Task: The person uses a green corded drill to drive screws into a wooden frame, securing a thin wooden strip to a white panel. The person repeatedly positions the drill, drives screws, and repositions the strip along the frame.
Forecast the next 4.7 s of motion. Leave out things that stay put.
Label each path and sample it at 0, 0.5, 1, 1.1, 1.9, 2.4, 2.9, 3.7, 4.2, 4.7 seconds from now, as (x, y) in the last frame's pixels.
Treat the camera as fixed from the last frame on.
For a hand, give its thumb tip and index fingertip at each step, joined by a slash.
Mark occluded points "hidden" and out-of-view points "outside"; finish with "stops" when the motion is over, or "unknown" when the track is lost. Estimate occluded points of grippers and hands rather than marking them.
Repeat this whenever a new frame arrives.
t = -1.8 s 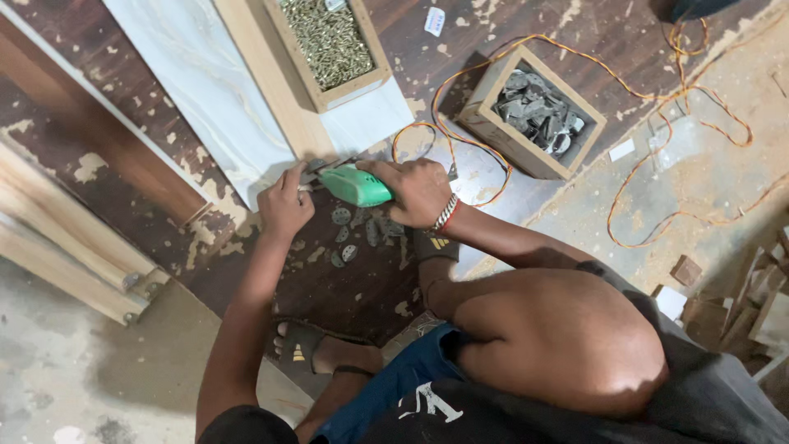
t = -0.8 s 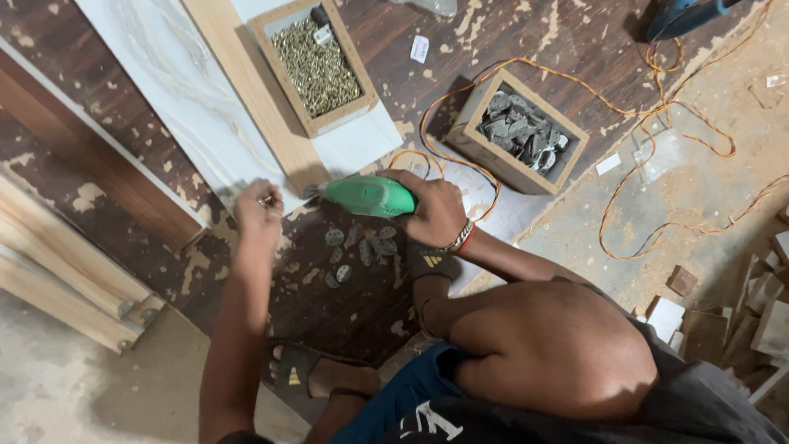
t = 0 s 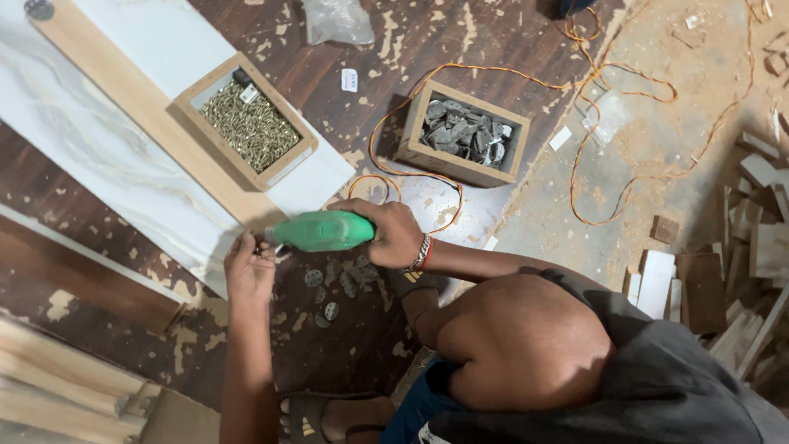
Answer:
green corded drill: (323, 231) (319, 238) (336, 204) (338, 204) (316, 222) (314, 222) (303, 233) (259, 258) (276, 255) (276, 245)
left hand: (246, 237)/(247, 235) (234, 237)/(236, 237) (290, 242)/(274, 243) (292, 239)/(278, 245) (289, 235)/(283, 245) (287, 238)/(283, 245) (286, 242)/(277, 239) (293, 257)/(281, 257) (295, 250)/(276, 257) (285, 249)/(272, 246)
right hand: (372, 236)/(335, 206) (360, 247)/(330, 210) (357, 229)/(340, 185) (358, 229)/(340, 185) (343, 229)/(311, 200) (343, 229)/(310, 200) (337, 233)/(297, 209) (292, 272)/(263, 233) (287, 245)/(266, 216) (302, 248)/(265, 223)

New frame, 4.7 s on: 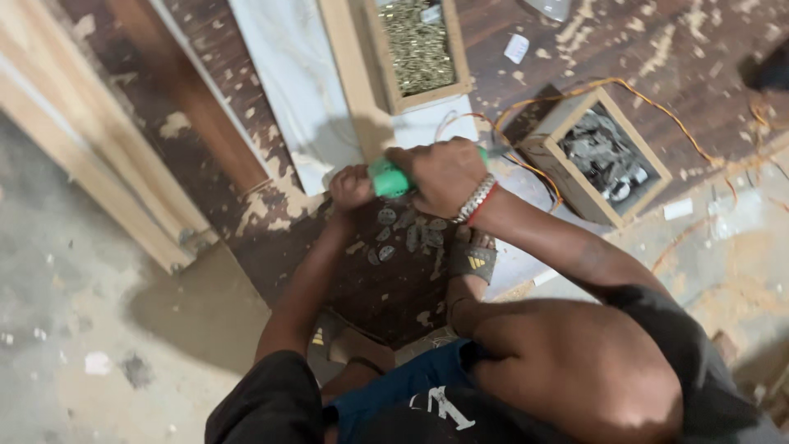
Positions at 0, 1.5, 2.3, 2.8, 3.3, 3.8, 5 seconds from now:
green corded drill: (392, 179) (430, 158) (421, 156) (427, 154) (423, 169) (427, 173) (458, 170)
light wooden strip: (354, 72) (301, 93) (102, 175) stops
wooden strip with light and brown faces: (195, 92) (195, 92) (195, 92) (187, 80) (302, 53) (338, 65) (366, 133)
left hand: (376, 182)/(369, 175) (347, 152)/(348, 156) (217, 151)/(226, 173) (278, 134)/(214, 120) (344, 116)/(347, 109) (360, 148)/(352, 151) (378, 127)/(387, 122)
right hand: (411, 193)/(392, 155) (463, 178)/(447, 138) (450, 173)/(432, 136) (458, 175)/(437, 133) (442, 189)/(437, 146) (444, 205)/(439, 147) (471, 199)/(483, 151)

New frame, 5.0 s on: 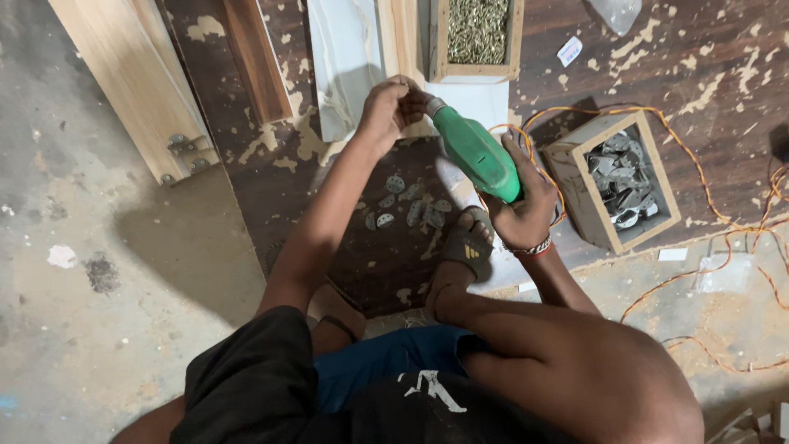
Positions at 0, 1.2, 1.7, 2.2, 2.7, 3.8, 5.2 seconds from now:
green corded drill: (476, 150) (490, 152) (479, 160) (501, 152) (495, 155) (482, 160) (451, 123)
left hand: (404, 92)/(415, 90) (409, 121)/(419, 113) (413, 192)/(427, 181) (417, 139)/(413, 130) (413, 141)/(407, 136) (413, 145)/(405, 141) (417, 140)/(413, 132)
right hand: (480, 183)/(507, 137) (489, 186)/(514, 145) (482, 186)/(505, 150) (495, 185)/(526, 145) (491, 190)/(517, 149) (491, 184)/(499, 144) (478, 137)/(474, 109)

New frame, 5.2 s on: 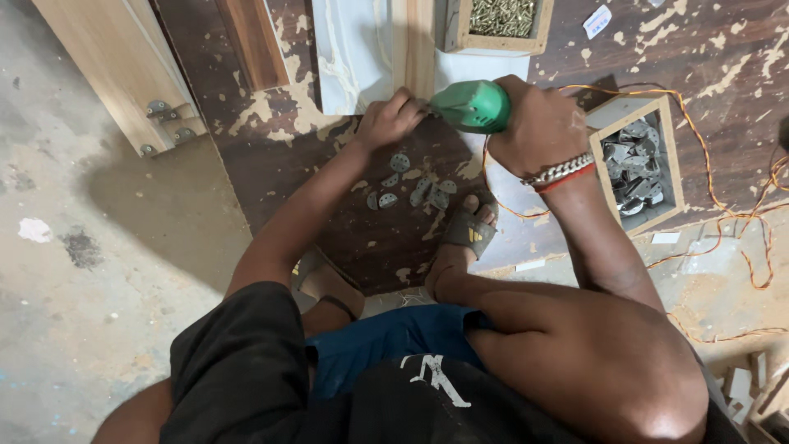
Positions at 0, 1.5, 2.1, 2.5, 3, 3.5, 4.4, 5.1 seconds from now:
green corded drill: (471, 106) (468, 117) (462, 122) (462, 127) (475, 122) (478, 131) (501, 141) (503, 142)
left hand: (424, 113)/(420, 104) (415, 112)/(417, 107) (413, 106)/(419, 105) (413, 115)/(422, 108) (416, 105)/(416, 103) (415, 104)/(414, 100) (404, 76)/(419, 72) (411, 63)/(418, 61)
right hand: (500, 124)/(497, 91) (501, 141)/(487, 98) (482, 145)/(478, 97) (471, 146)/(482, 101) (504, 140)/(494, 85) (502, 148)/(497, 106) (500, 171)/(525, 126) (501, 171)/(532, 128)

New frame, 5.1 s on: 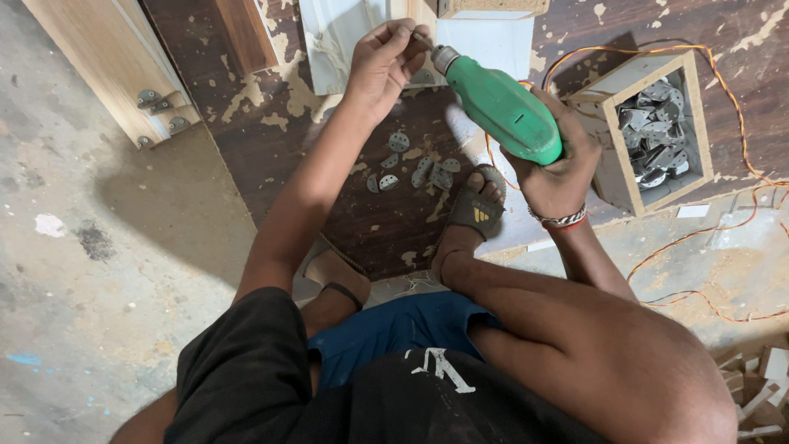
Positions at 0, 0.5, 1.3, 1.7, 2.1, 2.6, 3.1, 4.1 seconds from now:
green corded drill: (503, 109) (494, 113) (515, 98) (492, 110) (491, 107) (493, 108) (475, 104) (459, 99)
left hand: (403, 30)/(411, 27) (401, 30)/(408, 38) (417, 75)/(405, 73) (421, 87)/(408, 86) (427, 88)/(407, 89) (426, 87)/(408, 88) (417, 85)/(414, 82) (413, 86)/(411, 82)
right hand: (502, 140)/(534, 90) (512, 144)/(527, 97) (514, 134)/(541, 85) (500, 139)/(512, 87) (498, 138)/(509, 85) (501, 137)/(511, 85) (495, 129)/(497, 84) (487, 132)/(481, 58)

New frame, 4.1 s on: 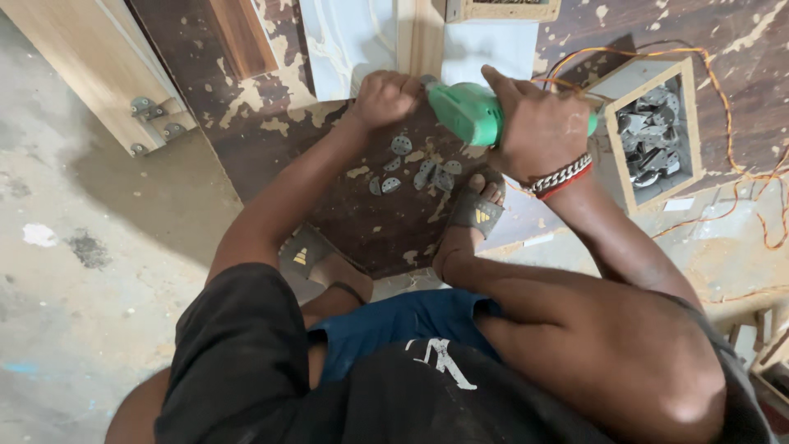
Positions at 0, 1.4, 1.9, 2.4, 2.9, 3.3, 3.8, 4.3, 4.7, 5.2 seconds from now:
green corded drill: (467, 112) (500, 102) (498, 105) (498, 107) (494, 108) (496, 109) (494, 109) stops
wooden strip with light and brown faces: (420, 37) hidden hidden hidden outside outside outside (405, 109) stops
right hand: (495, 145)/(491, 73) (523, 129)/(520, 81) (519, 132)/(518, 84) (524, 135)/(517, 86) (521, 139)/(519, 87) (521, 138)/(521, 88) (520, 138)/(518, 90) (522, 136)/(516, 87) (520, 140)/(514, 91) (516, 138)/(512, 92)

